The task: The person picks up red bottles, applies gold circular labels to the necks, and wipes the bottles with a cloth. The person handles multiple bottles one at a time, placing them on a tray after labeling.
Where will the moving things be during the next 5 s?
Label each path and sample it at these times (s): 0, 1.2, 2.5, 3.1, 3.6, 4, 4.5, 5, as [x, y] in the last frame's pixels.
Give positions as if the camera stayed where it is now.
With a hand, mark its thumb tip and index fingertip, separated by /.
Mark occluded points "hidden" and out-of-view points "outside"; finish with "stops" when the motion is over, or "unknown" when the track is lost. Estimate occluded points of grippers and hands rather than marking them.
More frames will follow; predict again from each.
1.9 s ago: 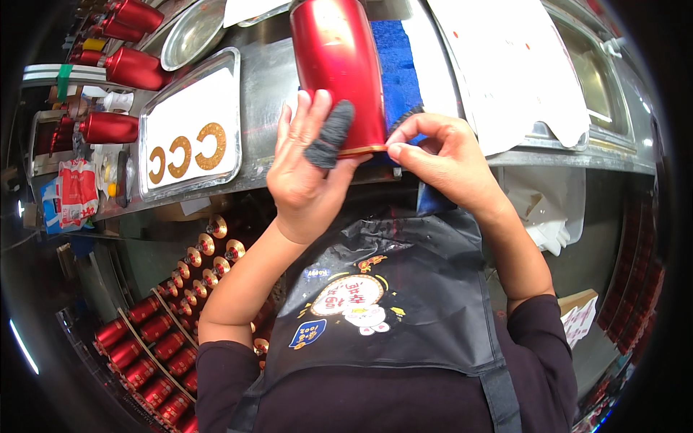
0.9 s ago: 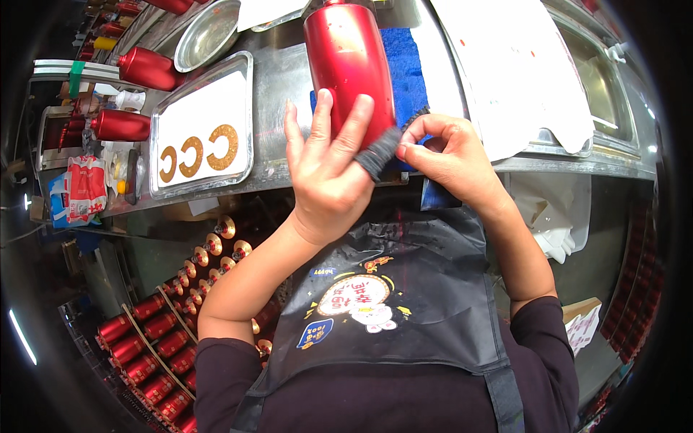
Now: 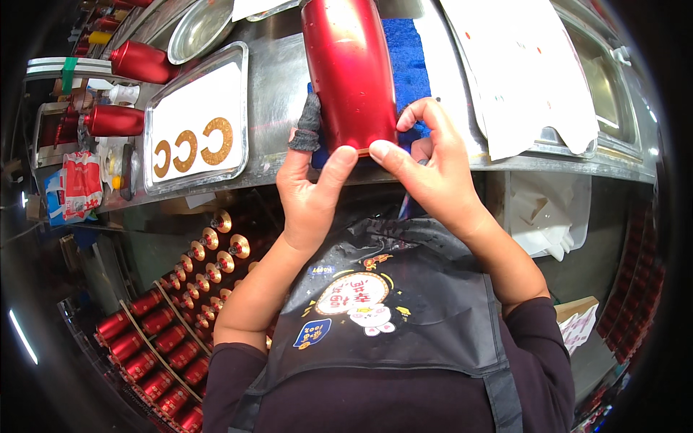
red bottle: [351, 74] [354, 73] [345, 71] [344, 71] [343, 73] [340, 73] [332, 56] [334, 45]
blue squeegee card: [406, 206] [391, 203] hidden hidden hidden [387, 205] [412, 195] hidden
left hand: [347, 149]/[333, 113] [365, 191]/[349, 161] [350, 181]/[338, 157] [344, 181]/[336, 158] [348, 180]/[347, 155] [345, 174]/[346, 151] [366, 155]/[377, 133] [364, 133]/[377, 84]
right hand: [373, 145]/[405, 131] [359, 142]/[405, 123] [359, 149]/[393, 122] [361, 152]/[390, 121] [377, 143]/[388, 122] [376, 141]/[385, 125] [410, 139]/[402, 124] [391, 175]/[381, 156]

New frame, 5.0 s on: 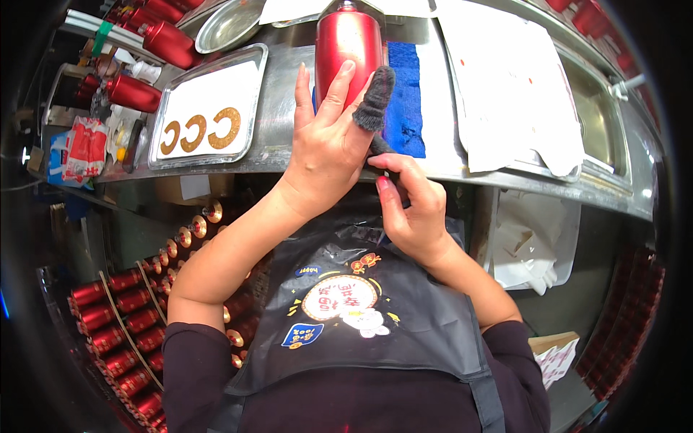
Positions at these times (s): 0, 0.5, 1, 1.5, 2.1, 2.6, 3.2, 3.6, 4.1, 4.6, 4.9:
red bottle: [349, 56] [359, 81] [362, 75] [360, 83] [361, 77] [362, 85] [352, 96] [350, 105] [358, 108] [362, 102] [364, 95]
blue squeegee card: hidden hidden hidden hidden hidden hidden [554, 100] [527, 50] [529, 41] [546, 32] [523, 51]
clear decal with gold lettering: hidden hidden hidden hidden hidden hidden hidden [524, 60] [524, 49] [510, 20] [496, 39]
left hand: [363, 139]/[381, 94] [349, 152]/[330, 109] [360, 152]/[351, 102] [344, 148]/[338, 113] [359, 156]/[348, 105] [361, 158]/[330, 94] [354, 164]/[313, 108] [352, 173]/[308, 115] [355, 178]/[320, 118] [359, 176]/[326, 118] [359, 169]/[327, 105]
right hand: [383, 179]/[376, 159] [397, 187]/[389, 168] [371, 194]/[348, 172] [398, 189]/[393, 167] [389, 194]/[370, 175] [405, 191]/[394, 167] [532, 71]/[551, 64] [506, 26]/[514, 21] [509, 15]/[514, 16] outside [506, 23]/[511, 26]

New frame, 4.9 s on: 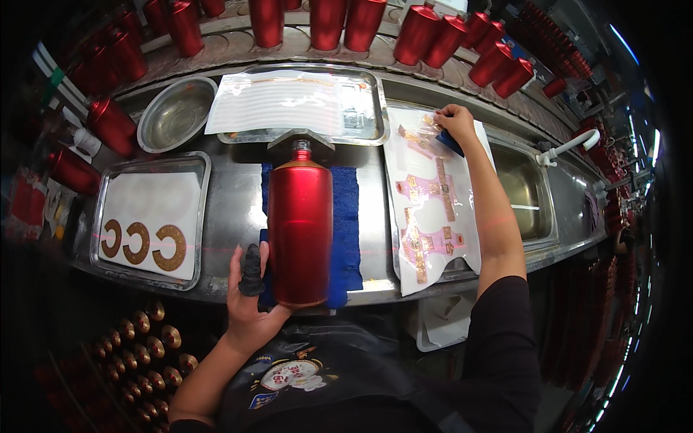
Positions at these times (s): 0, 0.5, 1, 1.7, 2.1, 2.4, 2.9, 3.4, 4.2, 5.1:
blue squeegee card: [449, 142] [455, 162] hidden hidden hidden hidden [360, 289] hidden hidden [361, 285]
clear decal with gold lettering: [424, 132] [428, 138] [372, 254] [307, 229] [309, 230] [306, 231] [312, 234] [306, 233] stops
left hand: [296, 298]/[267, 248] [308, 303]/[277, 253] [321, 288]/[298, 214] [272, 256]/[259, 220] [281, 267]/[258, 216] [285, 265]/[265, 211] [294, 273]/[268, 218] [286, 267]/[261, 213] [302, 273]/[284, 217] [295, 260]/[280, 202]
right hand: [437, 115]/[441, 117] [441, 116]/[444, 113] [390, 224]/[399, 202] [326, 255]/[349, 196] [329, 272]/[345, 198] [309, 254]/[310, 186] [315, 257]/[318, 187] [310, 268]/[309, 196] [311, 262]/[308, 197] [319, 242]/[317, 182]

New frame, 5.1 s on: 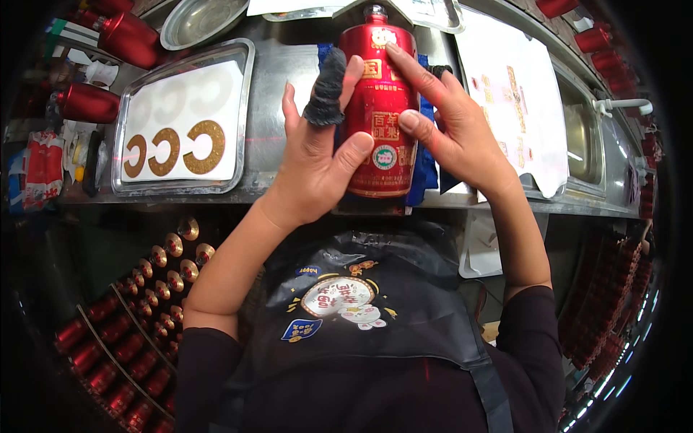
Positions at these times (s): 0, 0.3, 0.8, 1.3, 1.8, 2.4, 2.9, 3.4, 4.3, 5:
blue squeegee card: [448, 179] [451, 196] [449, 197] [415, 167] [425, 29] [434, 32] [337, 242] [398, 92] [425, 169] [385, 184]
clear decal with gold lettering: [384, 108] [382, 109] [380, 108] [389, 113] [394, 113] [391, 110] [388, 104] [385, 109] [346, 107] [402, 119]
left hand: [370, 142]/[355, 68] [370, 155]/[360, 72] [372, 165]/[355, 74] [375, 193]/[328, 95] [382, 191]/[331, 100] [368, 153]/[318, 94] [307, 150]/[291, 111] [380, 211]/[341, 98] [367, 186]/[322, 92] [394, 190]/[356, 102]
right hand: [401, 121]/[397, 53] [395, 162]/[397, 73] [406, 154]/[408, 73] [415, 153]/[410, 124] [395, 20]/outside [417, 47]/[415, 19] [359, 227]/[359, 231] [401, 106]/[395, 82] [426, 149]/[434, 144] [384, 191]/[389, 175]

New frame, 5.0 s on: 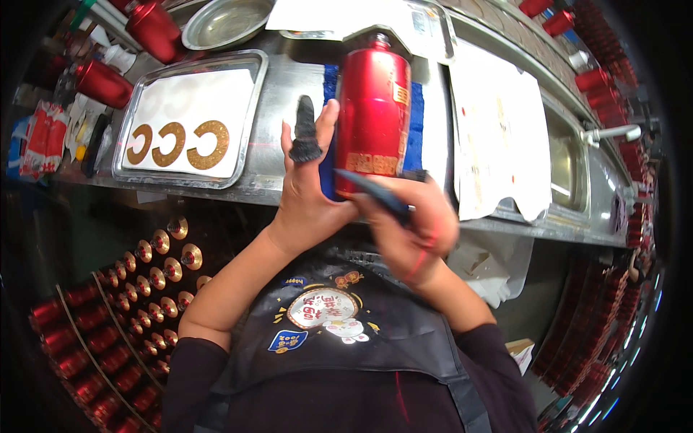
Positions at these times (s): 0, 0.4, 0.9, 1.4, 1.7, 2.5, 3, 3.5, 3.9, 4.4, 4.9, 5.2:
red bottle: [374, 119] [377, 119] [375, 111] [373, 118] [373, 122] [373, 122] [373, 122] [374, 122] [378, 115] [382, 125] [412, 147] [248, 308]
blue squeegee card: [375, 193] [435, 157] [343, 182] [399, 189] [403, 39] [432, 207] [446, 173] [423, 210] [433, 193] [447, 171] [379, 217] [333, 246]
clear decal with gold lettering: [394, 135] [396, 134] [400, 115] [395, 125] [385, 129] [361, 118] [361, 118] [364, 118] [369, 117] [380, 126] [409, 148] [268, 329]
left hand: [382, 201]/[355, 117] [367, 201]/[351, 162] [347, 215]/[282, 137] [382, 196]/[359, 119] [371, 205]/[335, 114] [360, 213]/[342, 154] [311, 140]/[298, 106] [356, 221]/[347, 190] [375, 220]/[351, 202] [366, 50]/[364, 63] [396, 58]/[368, 50] [189, 314]/[183, 309]
right hand: [373, 200]/[379, 184] [414, 168]/[425, 159] [358, 214]/[340, 203] [407, 206]/[408, 190] [393, 61]/[401, 46] [422, 200]/[428, 196] [433, 152]/[438, 161] [419, 210]/[420, 195] [425, 188]/[443, 167] [459, 168]/[460, 155] [384, 230]/[423, 163] [337, 254]/[278, 213]

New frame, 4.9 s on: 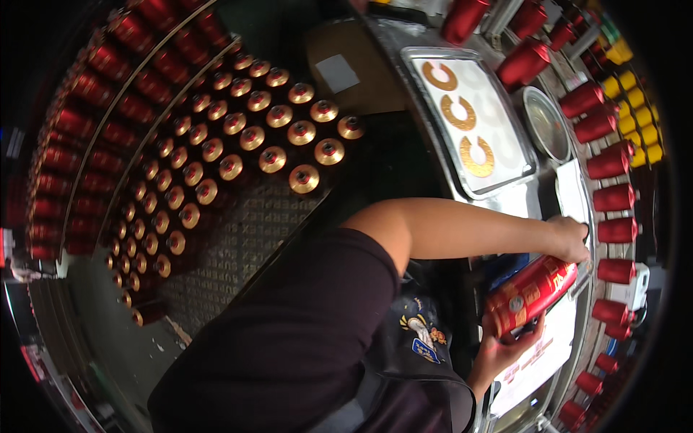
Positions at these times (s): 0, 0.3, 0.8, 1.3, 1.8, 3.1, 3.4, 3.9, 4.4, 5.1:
red bottle: [531, 292] [417, 254] [168, 292] [162, 279] hidden hidden hidden hidden hidden hidden
red bottle: [463, 18] [463, 18] [463, 18] [463, 18] [463, 18] [545, 171] [565, 211] [554, 208] [559, 205] [559, 205]
blue squeegee card: [503, 304] [477, 288] [494, 239] [516, 276] [533, 311] hidden hidden hidden hidden hidden
clear decal with gold lettering: [533, 291] [412, 285] hidden hidden hidden hidden hidden hidden hidden hidden
gold C-shaped label: [440, 75] [440, 75] [440, 75] [440, 75] [440, 75] [440, 75] [440, 75] [440, 75] [440, 75] [454, 66]
left hand: [583, 251]/[573, 229] [393, 193]/[378, 180] [152, 286]/[151, 290] [157, 280]/[155, 285] [450, 86]/[439, 74] [577, 144]/[566, 128] [562, 231]/[592, 198] [513, 133]/[505, 105] [410, 56]/[398, 40] [457, 56]/[445, 40]
right hand: [491, 313]/[544, 305] [459, 294]/[494, 236] [482, 193]/[491, 144] [502, 227]/[520, 191] [520, 315]/[552, 287] [552, 244]/[574, 224] [540, 226]/[562, 196] [529, 234]/[564, 222] [541, 258]/[567, 245] [501, 212]/[498, 195]

